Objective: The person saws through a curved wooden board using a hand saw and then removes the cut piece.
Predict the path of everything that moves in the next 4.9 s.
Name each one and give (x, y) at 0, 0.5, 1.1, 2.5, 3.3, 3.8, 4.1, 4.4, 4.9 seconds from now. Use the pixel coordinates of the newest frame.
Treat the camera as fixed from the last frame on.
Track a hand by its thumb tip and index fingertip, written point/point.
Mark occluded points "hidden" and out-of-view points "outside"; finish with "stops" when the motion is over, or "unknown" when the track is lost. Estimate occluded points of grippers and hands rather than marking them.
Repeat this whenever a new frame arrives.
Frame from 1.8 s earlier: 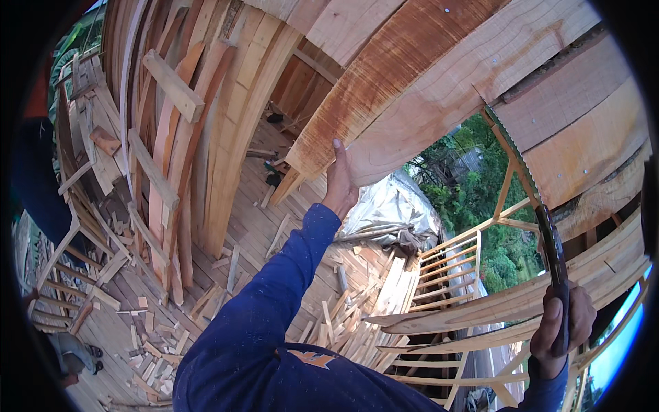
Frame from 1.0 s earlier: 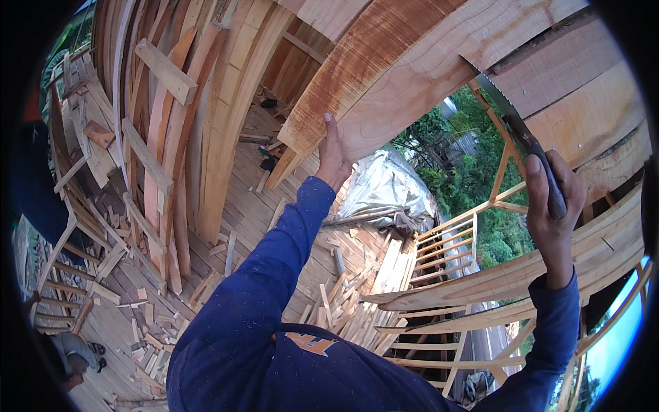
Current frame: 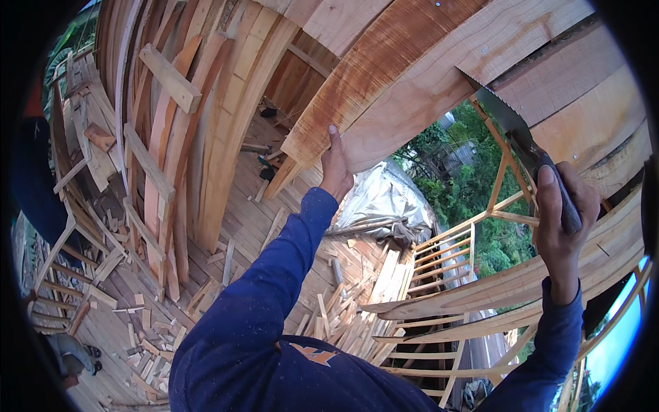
hand saw with dark red-brown handle: (515, 129) (523, 129) (518, 119) (541, 170) (550, 148) (534, 170) (494, 114) (525, 139) (536, 186)
pale wooden board end piece: (399, 115) (407, 118) (407, 116) (406, 115) (414, 117) (399, 112) (396, 110) (404, 110) (397, 106)
right hand: (545, 190)/(547, 207) (559, 220)/(556, 220) (552, 196)/(556, 191) (573, 269)/(574, 268) (591, 246)/(583, 242) (565, 260)/(561, 252) (518, 154)/(524, 170) (555, 206)/(560, 197) (557, 271)/(559, 262)

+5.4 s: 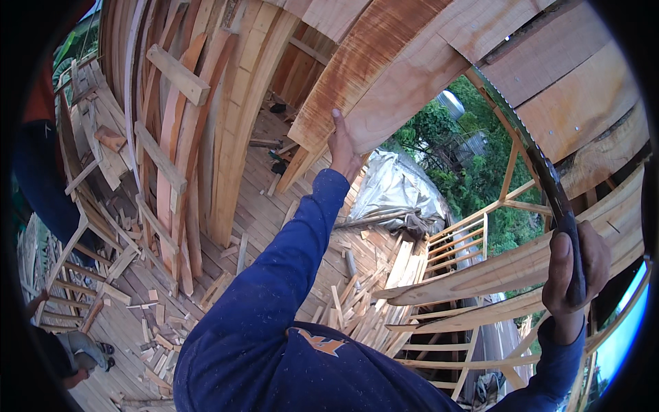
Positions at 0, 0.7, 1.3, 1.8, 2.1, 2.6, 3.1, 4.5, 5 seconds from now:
hand saw with dark red-brown handle: (535, 154) (513, 85) (495, 74) (502, 82) (521, 131) (510, 102) (486, 77) (469, 69) hidden
pale wooden board end piece: (404, 91) (414, 95) (409, 93) (398, 89) (403, 89) (400, 91) (400, 88) (214, 292) (208, 353)
left hand: (337, 110)/(351, 112) (342, 110)/(358, 111) (342, 110)/(360, 109) (333, 112)/(347, 111) (335, 111)/(352, 111) (333, 111)/(350, 111) (333, 112)/(352, 114) (188, 314)/(196, 333) (204, 343)/(206, 355)
right hand: (562, 221)/(563, 216) (551, 148)/(552, 152) (515, 106)/(522, 124) (551, 156)/(548, 160) (546, 177)/(546, 184) (543, 154)/(544, 160) (507, 111)/(513, 124) (518, 168)/(548, 119) unknown

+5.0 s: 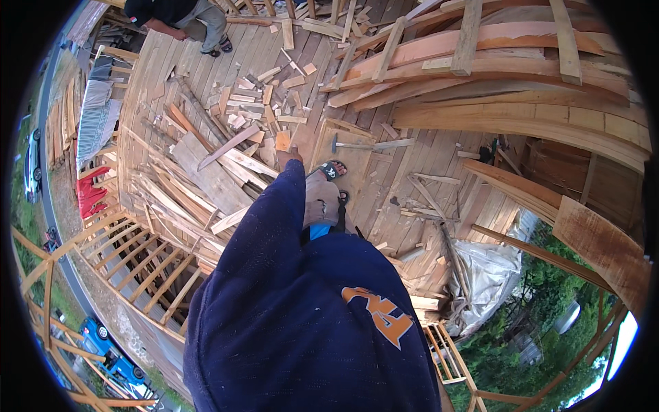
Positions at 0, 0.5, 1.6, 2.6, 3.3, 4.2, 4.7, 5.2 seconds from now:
pale wooden board end piece: (285, 152) (239, 152) hidden hidden hidden hidden hidden hidden
left hand: (295, 145)/(282, 151) (215, 174)/(215, 181) (600, 243)/(603, 216) unknown

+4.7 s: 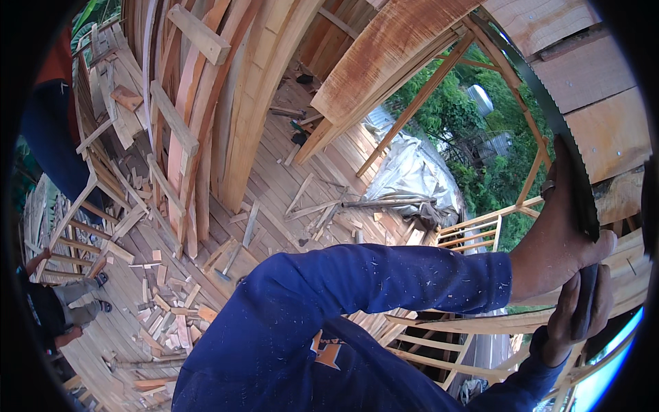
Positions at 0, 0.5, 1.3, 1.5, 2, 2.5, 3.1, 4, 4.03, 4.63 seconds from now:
hand saw with dark red-brown handle: (564, 139) (540, 112) (560, 106) (572, 108) (558, 109) (572, 126) (579, 119) (586, 166) (588, 171) (577, 163)
left hand: (601, 242)/(558, 136) (599, 241)/(533, 135) (615, 233)/(558, 109) (634, 221)/(576, 107) (621, 182)/(578, 109) (617, 173)/(597, 156) (616, 142)/(594, 96) (546, 279)/(580, 221) (548, 281)/(581, 222) (549, 306)/(568, 256)
right hand: (573, 277)/(588, 257) (574, 291)/(599, 264) (598, 273)/(611, 246) (603, 260)/(614, 240) (581, 220)/(594, 212) (580, 252)/(609, 225) (575, 160)/(567, 122) (575, 141)/(561, 115) (579, 148)/(563, 120) (569, 135)/(542, 77)

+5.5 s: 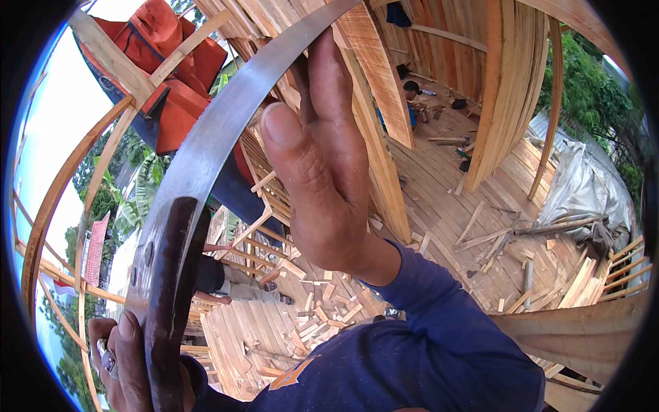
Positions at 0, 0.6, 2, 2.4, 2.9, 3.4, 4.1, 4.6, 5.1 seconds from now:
hand saw with dark red-brown handle: (206, 144) (211, 126) (226, 113) (221, 129) (223, 117) (194, 110) (147, 244) (169, 172) (225, 87)
left hand: (145, 336)/(123, 313) (137, 344)/(110, 314) (140, 311)/(119, 257) (182, 309)/(138, 268) (181, 277)/(151, 231) (116, 310)/(92, 274) (157, 375)/(123, 338) (158, 322)/(128, 257) (166, 253)/(157, 190)
right hand: (282, 127)/(338, 30) (260, 130)/(321, 19) (276, 72)/(334, 11) (291, 80)/(329, 8) (285, 57)/(328, 1) (252, 62)/(257, 27) (239, 127)/(212, 92) (318, 29)/(290, 35) (404, 79)/(383, 62)

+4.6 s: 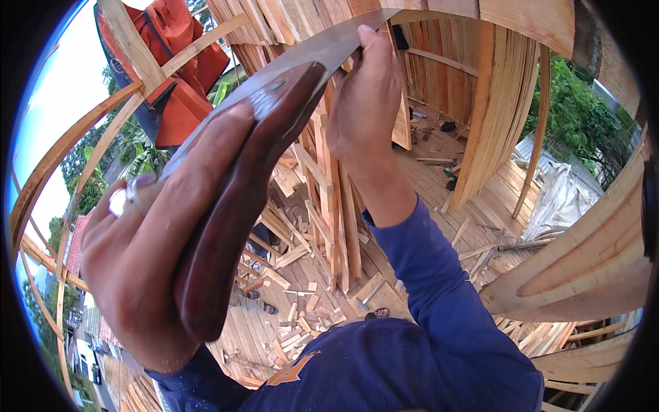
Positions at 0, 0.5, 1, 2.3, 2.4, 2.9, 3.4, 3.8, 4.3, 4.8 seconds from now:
hand saw with dark red-brown handle: (293, 64) (363, 26) (349, 208) (468, 198) (477, 198) (491, 191) (496, 186) (477, 187) (463, 191) (467, 185)
left hand: (239, 171)/(245, 99) (262, 123)/(282, 70) (291, 268)/(293, 260) (443, 224)/(452, 222) (452, 222)/(461, 220) (470, 211)/(482, 211) (473, 203)/(485, 202) (465, 218)/(466, 214) (456, 217)/(459, 200) (467, 216)/(466, 205)
right hand: (391, 20)/(370, 20) (426, 69)/(408, 59) (404, 286)/(400, 281) (447, 221)/(452, 228) (457, 218)/(460, 226) (476, 207)/(472, 213) (477, 202)/(473, 209) (461, 242)/(456, 242) (456, 215)/(463, 209) (466, 211)/(467, 203)

